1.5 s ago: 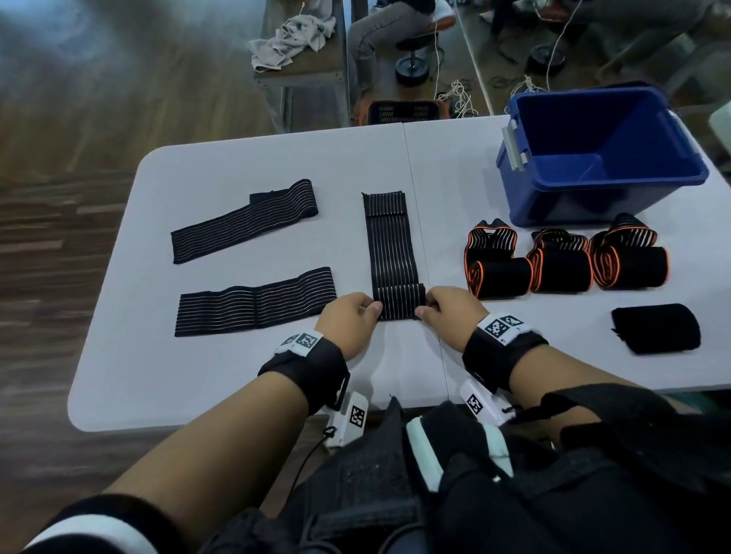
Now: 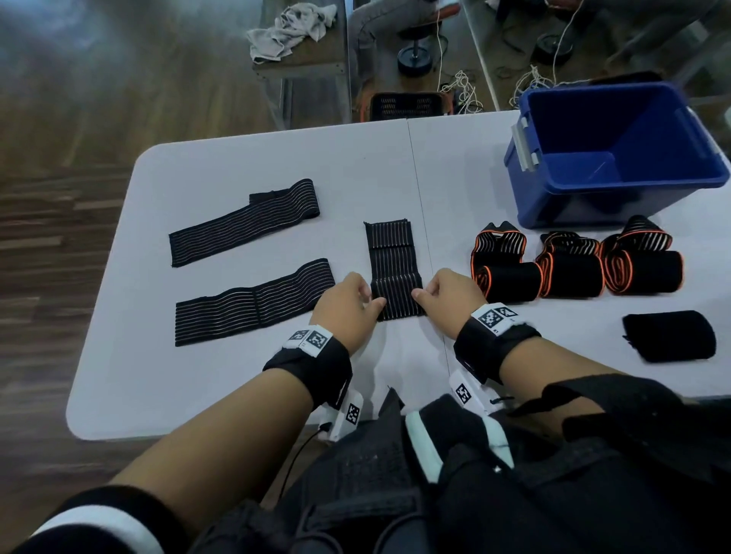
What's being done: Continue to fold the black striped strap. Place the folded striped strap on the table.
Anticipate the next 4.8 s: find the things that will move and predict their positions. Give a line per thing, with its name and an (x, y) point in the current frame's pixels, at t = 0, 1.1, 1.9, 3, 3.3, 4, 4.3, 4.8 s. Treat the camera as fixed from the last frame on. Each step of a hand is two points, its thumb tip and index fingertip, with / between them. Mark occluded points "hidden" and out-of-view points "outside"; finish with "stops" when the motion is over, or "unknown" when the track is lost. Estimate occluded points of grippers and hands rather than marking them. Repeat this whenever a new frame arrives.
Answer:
black striped strap: (394, 272) (400, 292) (389, 290) (438, 334) (509, 352) (566, 345) (593, 342) (593, 342)
left hand: (380, 296)/(366, 299) (388, 299)/(375, 326) (385, 318)/(358, 274) (422, 322)/(417, 312) (506, 338)/(487, 334) (517, 335)/(516, 334) (374, 299)/(373, 297) (198, 327)/(190, 328)
right hand: (417, 288)/(432, 297) (413, 290)/(431, 305) (403, 312)/(384, 293) (448, 333)/(466, 329) (530, 356)/(554, 362) (584, 332)/(587, 325) (411, 313)/(411, 311) (272, 324)/(274, 326)

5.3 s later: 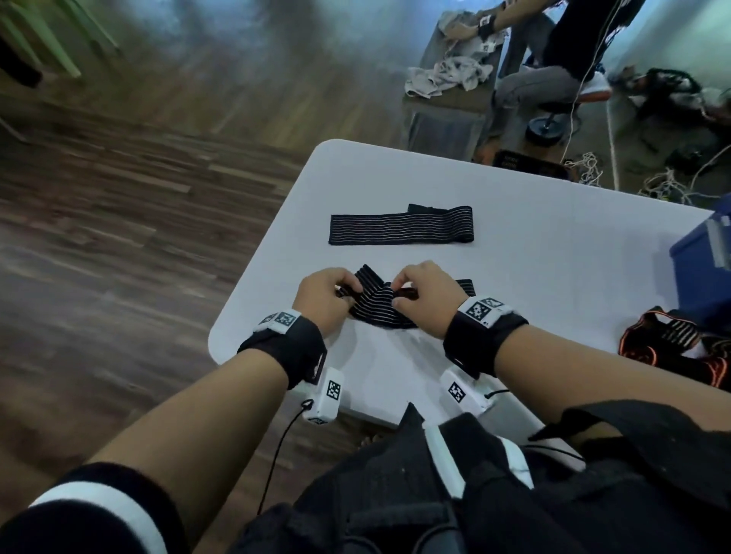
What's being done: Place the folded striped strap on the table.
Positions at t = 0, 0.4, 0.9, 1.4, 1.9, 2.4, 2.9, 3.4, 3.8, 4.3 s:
black striped strap: (383, 303) (417, 293) (454, 309) (447, 282) (453, 292) (486, 301) (507, 321) (580, 309) (581, 250) (527, 206)
black striped strap: (401, 226) (401, 226) (404, 229) (422, 225) (440, 254) (473, 280) (503, 313) (575, 301) (575, 247) (528, 203)
left hand: (345, 303)/(357, 294) (386, 259)/(383, 254) (340, 231)/(336, 227) (391, 234)/(399, 213) (439, 252)/(438, 233) (468, 275)/(477, 238) (526, 247)/(510, 209) (600, 215)/(618, 194) (604, 167)/(640, 98) (548, 102)/(572, 46)
right hand: (394, 301)/(392, 292) (426, 282)/(422, 278) (467, 302)/(461, 290) (461, 260)/(453, 249) (462, 258)/(461, 236) (497, 267)/(488, 243) (549, 282)/(559, 256) (643, 203)/(666, 171) (634, 183)/(674, 154) (493, 318)/(495, 290)

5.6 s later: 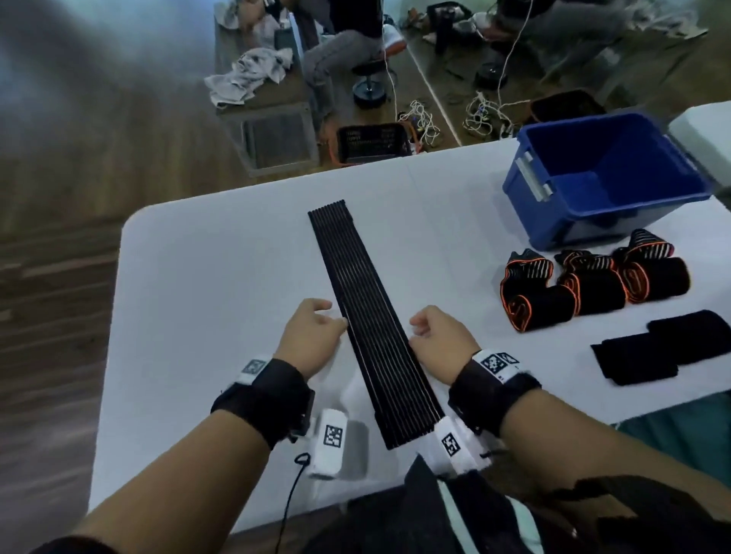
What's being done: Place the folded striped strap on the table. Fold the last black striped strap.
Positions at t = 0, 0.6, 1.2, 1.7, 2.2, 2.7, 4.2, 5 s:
black striped strap: (370, 318) (370, 318) (372, 330) (374, 339) (374, 333) (373, 332) (373, 328) (376, 325)
black striped strap: (370, 318) (370, 318) (372, 330) (374, 339) (374, 333) (373, 332) (373, 328) (376, 325)
left hand: (345, 319)/(334, 308) (353, 362)/(348, 353) (370, 408)/(365, 401) (403, 484)/(392, 425) (379, 445)/(375, 424) (375, 423)/(372, 416) (381, 402)/(371, 383) (370, 387)/(364, 418)
right hand: (416, 339)/(411, 328) (418, 351)/(407, 345) (427, 407)/(426, 403) (430, 463)/(416, 416) (422, 436)/(416, 418) (419, 412)/(420, 386) (409, 383)/(416, 369) (410, 375)/(406, 358)

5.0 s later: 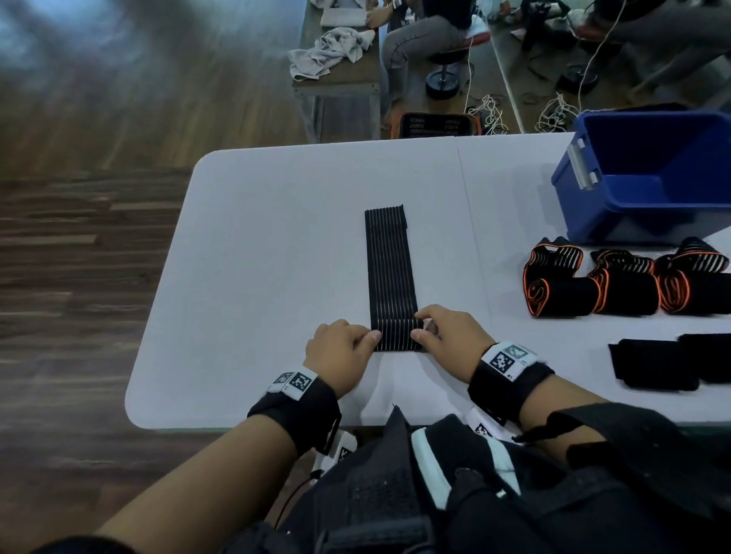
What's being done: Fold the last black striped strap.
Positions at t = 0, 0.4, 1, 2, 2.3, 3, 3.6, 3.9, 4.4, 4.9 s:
black striped strap: (392, 278) (392, 286) (391, 278) (387, 308) (388, 312) (388, 321) (385, 319) (387, 316) (381, 326) (431, 330)
black striped strap: (392, 278) (392, 286) (391, 278) (387, 308) (388, 312) (388, 321) (385, 319) (387, 316) (381, 326) (431, 330)
left hand: (375, 331)/(364, 358) (379, 331)/(370, 330) (377, 339)/(374, 315) (395, 358)/(368, 334) (381, 368)/(370, 329) (376, 336)/(357, 339) (381, 367)/(370, 327) (372, 334)/(364, 307) (354, 318)/(347, 313) (406, 317)/(400, 315)
right hand: (414, 329)/(415, 316) (411, 325)/(417, 322) (417, 335)/(410, 322) (398, 357)/(401, 320) (402, 368)/(403, 328) (410, 327)/(425, 316) (400, 340)/(410, 320) (405, 340)/(408, 317) (401, 317)/(413, 315) (454, 327)/(460, 326)

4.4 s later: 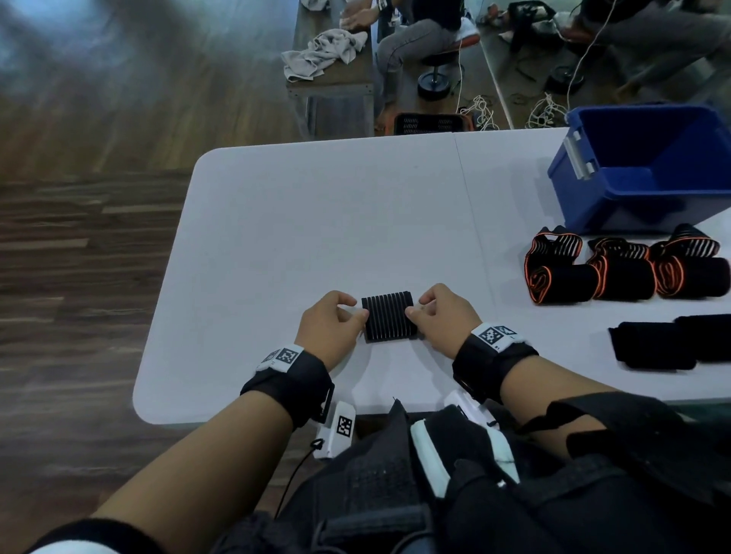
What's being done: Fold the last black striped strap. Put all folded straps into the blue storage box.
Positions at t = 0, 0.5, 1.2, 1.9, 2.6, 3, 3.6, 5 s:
black striped strap: (388, 316) (437, 320) (529, 340) stops
black striped strap: (388, 316) (437, 320) (529, 340) stops
folded black striped strap: (705, 339) (705, 339) (705, 339) (705, 339) (705, 337) (717, 333) outside outside
blue storage box: (643, 168) (643, 168) (643, 168) (643, 168) (665, 157) (726, 160) outside outside
left hand: (363, 308)/(355, 304) (414, 307)/(408, 305) (519, 340)/(514, 332) (553, 246)/(547, 242) (609, 158)/(592, 152) (652, 145)/(659, 145) outside outside
right hand: (409, 306)/(420, 304) (461, 315)/(467, 314) (565, 354)/(572, 333) outside outside/(706, 322) outside/(730, 314) outside outside

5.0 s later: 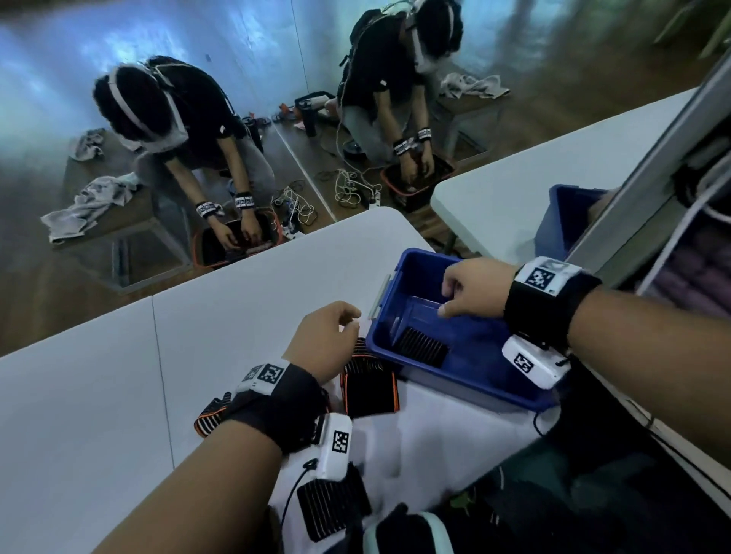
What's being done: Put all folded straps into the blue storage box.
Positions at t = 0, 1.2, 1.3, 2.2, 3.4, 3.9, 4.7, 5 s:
blue storage box: (463, 331) (461, 327) (462, 326) (467, 329) (475, 330) (464, 323) (422, 321) (423, 319)
rolled orange-edged black strap: (370, 384) (378, 390) (368, 386) (460, 298) hidden hidden (408, 319) (408, 319)
rolled orange-edged black strap: (307, 416) (307, 416) (307, 416) (307, 416) (307, 416) (307, 416) (314, 411) (301, 388)
left hand: (354, 321)/(360, 313) (369, 408)/(368, 380) (360, 404)/(360, 375) (446, 306)/(454, 285) (451, 335)/(443, 325) (458, 328)/(456, 321) (312, 439)/(317, 393) (304, 407)/(303, 374)
right hand: (440, 313)/(452, 300) (537, 366)/(553, 333) (537, 365)/(552, 332) (525, 366)/(547, 332) (525, 365)/(543, 329) (520, 359)/(533, 322) (493, 341)/(500, 305) (492, 341)/(499, 305)

